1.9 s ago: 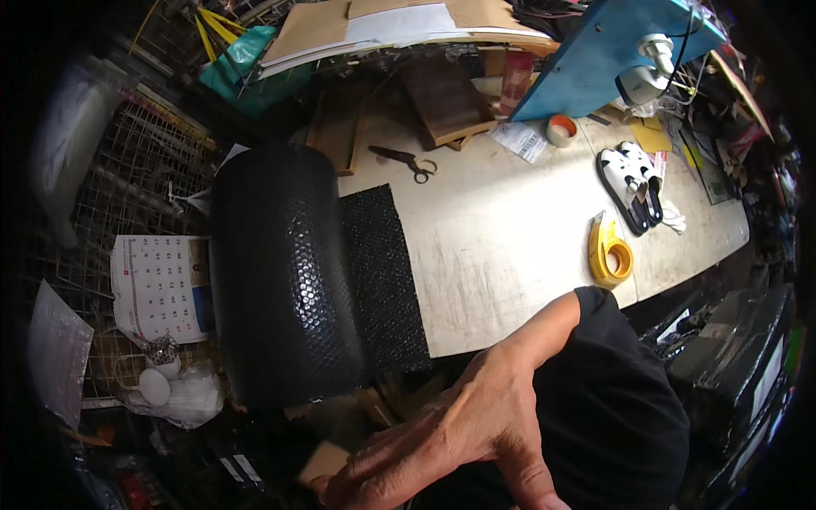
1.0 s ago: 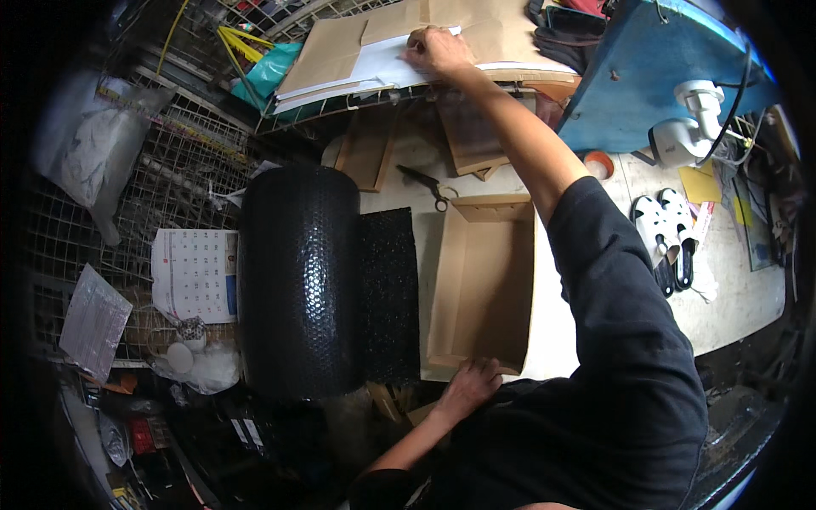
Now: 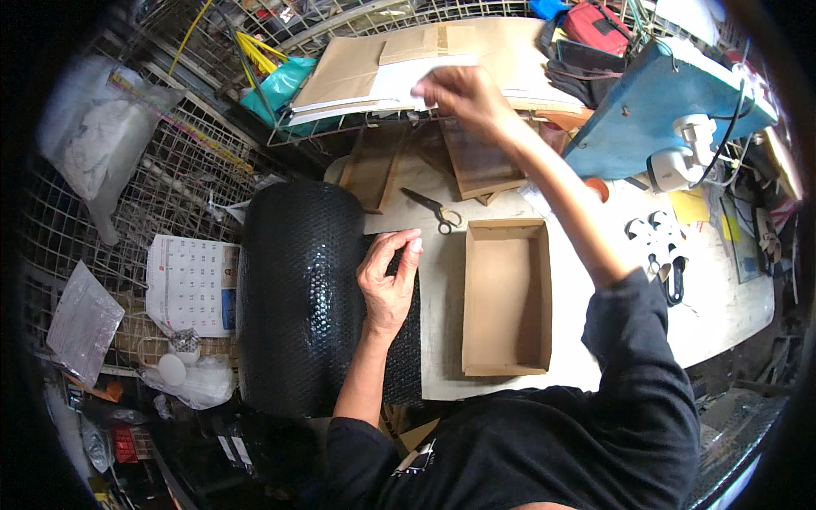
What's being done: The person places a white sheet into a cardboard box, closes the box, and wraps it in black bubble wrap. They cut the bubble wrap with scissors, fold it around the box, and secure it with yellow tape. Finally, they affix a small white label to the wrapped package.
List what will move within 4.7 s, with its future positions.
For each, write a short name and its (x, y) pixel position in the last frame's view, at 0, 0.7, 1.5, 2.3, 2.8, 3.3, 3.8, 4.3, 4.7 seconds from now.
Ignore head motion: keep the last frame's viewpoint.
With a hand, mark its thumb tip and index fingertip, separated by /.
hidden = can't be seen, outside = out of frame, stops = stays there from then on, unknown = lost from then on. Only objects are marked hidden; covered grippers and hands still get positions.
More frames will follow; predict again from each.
white wrapping sheet: (414, 80) (422, 78) (424, 78) (424, 78) (423, 75) (418, 78) (416, 78) (433, 137) (477, 245)
left hand: (418, 246)/(417, 237) (402, 246)/(402, 240) (441, 133)/(416, 95) (450, 133)/(416, 92) (451, 129)/(416, 86) (452, 126)/(418, 81) (454, 122)/(419, 82) (422, 188)/(419, 171) (404, 284)/(396, 264)
right hand: (414, 97)/(417, 100) (434, 82)/(438, 83) (428, 86)/(435, 79) (440, 75)/(448, 72) (439, 80)/(435, 74) (427, 79)/(434, 78) (430, 67)/(432, 59) (458, 207)/(460, 196) (487, 319)/(490, 311)

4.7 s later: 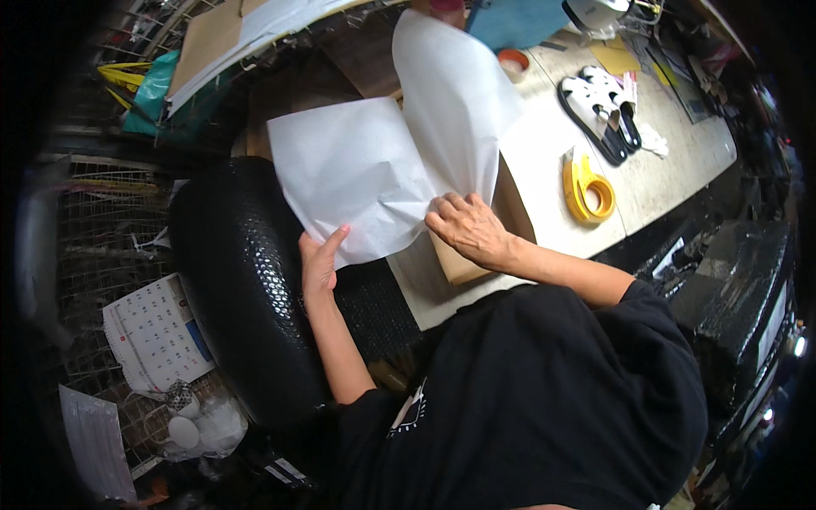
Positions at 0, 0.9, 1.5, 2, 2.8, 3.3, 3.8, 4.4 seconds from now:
brown cardboard shoe box: (482, 236) (482, 236) (482, 236) (482, 236) (482, 236) (482, 236) (455, 192) (459, 208)
KENDRA cardboard box lid: (363, 54) (363, 54) (363, 54) (363, 54) (363, 54) (363, 54) (387, 73) (418, 63)
white wrapping sheet: (402, 159) (385, 212) (379, 225) (423, 186) (402, 197) (448, 225) stops
white sandal with black sole: (592, 120) (584, 111) (474, 173) hidden hidden hidden hidden hidden
white sandal with black sole: (613, 106) (613, 106) (613, 106) (613, 106) (615, 98) (463, 160) (484, 207) (484, 207)
left hand: (340, 229)/(326, 213) (343, 269)/(333, 254) (315, 264)/(329, 251) (437, 186)/(449, 175) (471, 212)/(462, 187) (444, 233)/(413, 213) (429, 240)/(408, 226) (436, 258)/(415, 247)
right hand: (441, 228)/(441, 219) (589, 125)/(607, 123) (507, 181)/(505, 187) (500, 197)/(496, 199) (619, 122)/(645, 107) (487, 97)/(476, 71) (400, 111)/(395, 103) (420, 46)/(408, 32)

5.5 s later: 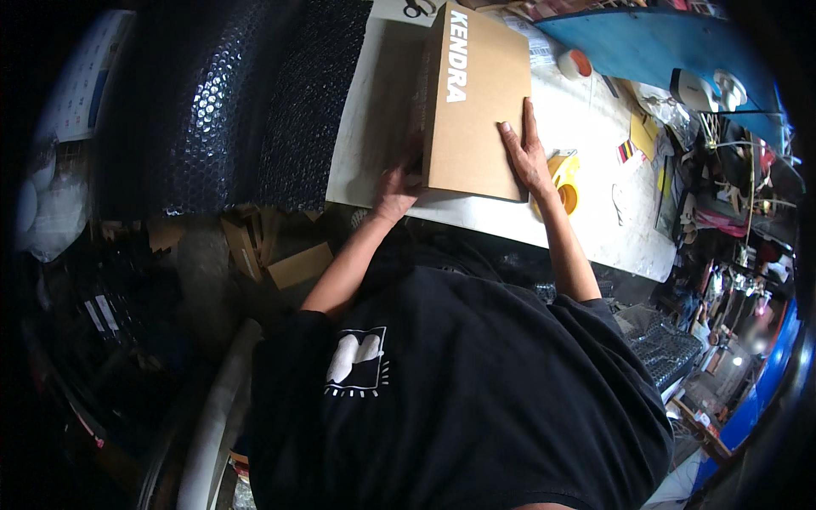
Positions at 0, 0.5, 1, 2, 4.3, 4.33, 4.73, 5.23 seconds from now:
brown cardboard shoe box: (459, 112) (462, 124) (474, 136) (457, 164) (577, 143) (576, 142) (566, 150) (389, 106)
KENDRA cardboard box lid: (479, 102) (476, 113) (484, 131) (465, 155) (591, 142) (590, 140) (584, 145) (399, 103)
black bubble wrap roll: (189, 102) (189, 102) (189, 102) (189, 102) (190, 75) (191, 76) (216, 86) (216, 86)
left hand: (434, 183)/(419, 141) (438, 182)/(428, 155) (436, 210)/(421, 170) (429, 67)/(432, 86) (116, 179)/(118, 174) (117, 178)/(119, 173) (183, 218)/(120, 238) (349, 101)/(358, 100)
right hand: (499, 126)/(529, 98) (484, 145)/(535, 119) (482, 167)/(536, 144) (449, 72)/(478, 76) (576, 192)/(592, 191) (584, 195)/(596, 193) (590, 212)/(584, 204) (462, 206)/(459, 186)

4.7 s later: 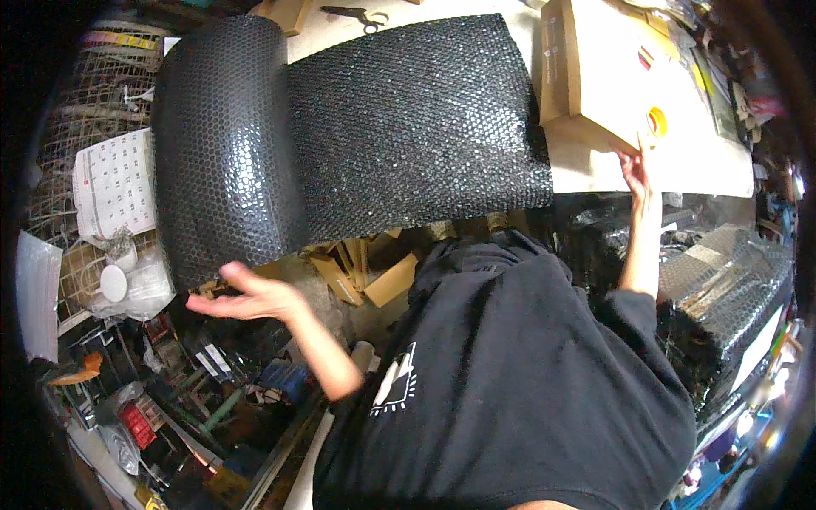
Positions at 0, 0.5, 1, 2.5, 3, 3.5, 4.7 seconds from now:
brown cardboard shoe box: (587, 83) (385, 113) (368, 123) (410, 120) (547, 98) stops
KENDRA cardboard box lid: (599, 70) (386, 108) (367, 119) (407, 114) (551, 94) stops
black bubble wrap roll: (229, 153) (229, 153) (229, 153) (229, 153) (249, 147) (250, 146) (267, 166)
dark metal scissors: (358, 15) (358, 15) (358, 15) (358, 15) (358, 15) (356, 12) (424, 271)
left hand: (234, 252)/(197, 279) (345, 126)/(359, 121) (324, 129)/(341, 125) (398, 151)/(376, 129) (255, 182)/(194, 162) (260, 200)/(214, 147) (409, 222)/(408, 228)
right hand: (634, 137)/(627, 131) (480, 174)/(479, 158) (521, 161)/(542, 155) (381, 122)/(404, 72) (507, 66)/(522, 34) (374, 28)/(374, 16) (422, 296)/(437, 300)

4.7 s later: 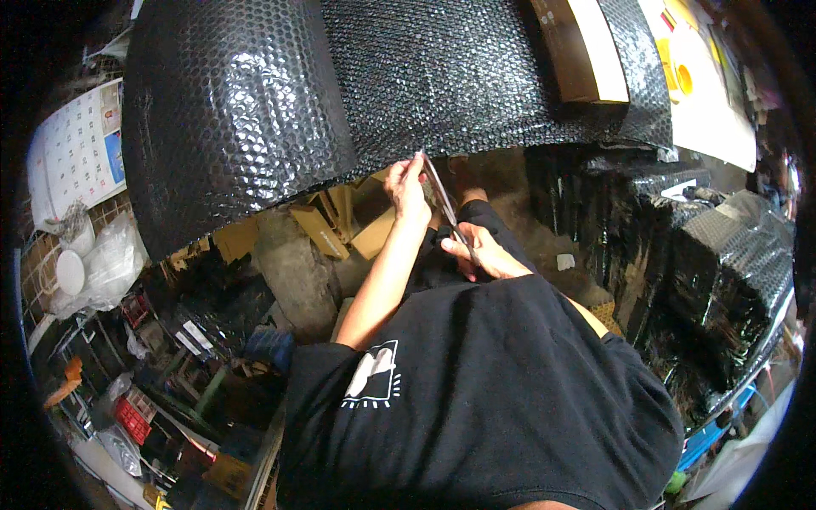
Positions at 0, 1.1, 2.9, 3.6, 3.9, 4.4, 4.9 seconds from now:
black bubble wrap sheet: hidden hidden outside (588, 14) (505, 2) (455, 16) (482, 16)
dark metal scissors: (446, 210) (428, 161) outside stops
left hand: (417, 155)/(416, 162) (421, 159)/(441, 153) (537, 133)/(517, 128) (599, 65)/(587, 47) (553, 83)/(510, 9) (532, 98)/(513, 51) (486, 68)/(492, 31)
right hand: (441, 242)/(455, 247) (430, 192)/(440, 202) (442, 31)/(456, 23) (617, 37)/(621, 40) (543, 36)/(551, 42) (469, 11)/outside (518, 17)/outside

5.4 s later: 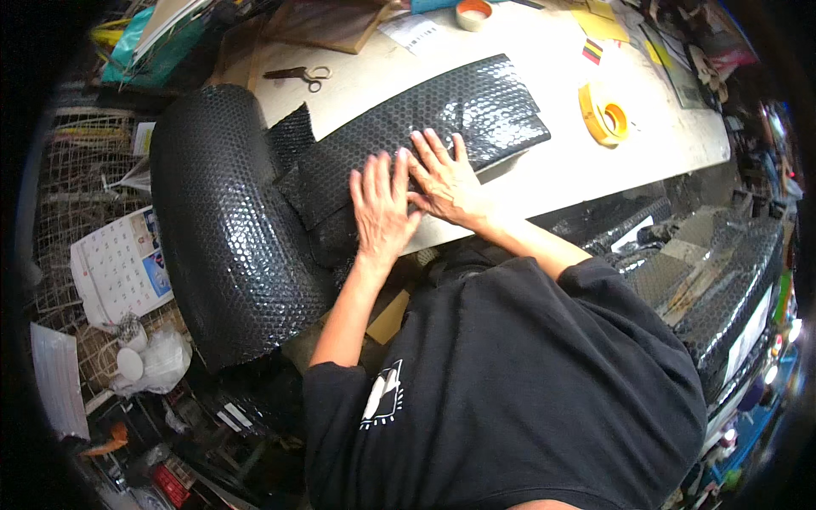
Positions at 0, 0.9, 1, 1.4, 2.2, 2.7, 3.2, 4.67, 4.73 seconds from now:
black bubble wrap sheet: (411, 150) (398, 152) (395, 155) (402, 151) (411, 142) (415, 169) (392, 134) (338, 89) (339, 90)
yellow tape dispenser: (603, 116) (526, 59) (448, 85) (405, 127) (482, 247) (502, 257) (417, 158) (524, 160) (536, 161)
left hand: (419, 204)/(401, 156) (423, 195)/(406, 152) (425, 192)/(409, 149) (424, 191)/(407, 153) (417, 190)/(407, 129) (389, 162)/(383, 146) (348, 148)/(333, 130) (368, 104)/(319, 46) (368, 103)/(320, 46)
right hand: (407, 197)/(405, 151) (519, 52)/(534, 38) (452, 49)/(463, 30) (392, 96)/(404, 88) (502, 266)/(509, 233) (518, 270)/(518, 238) (428, 152)/(420, 145) (477, 156)/(492, 140) (505, 152)/(521, 138)

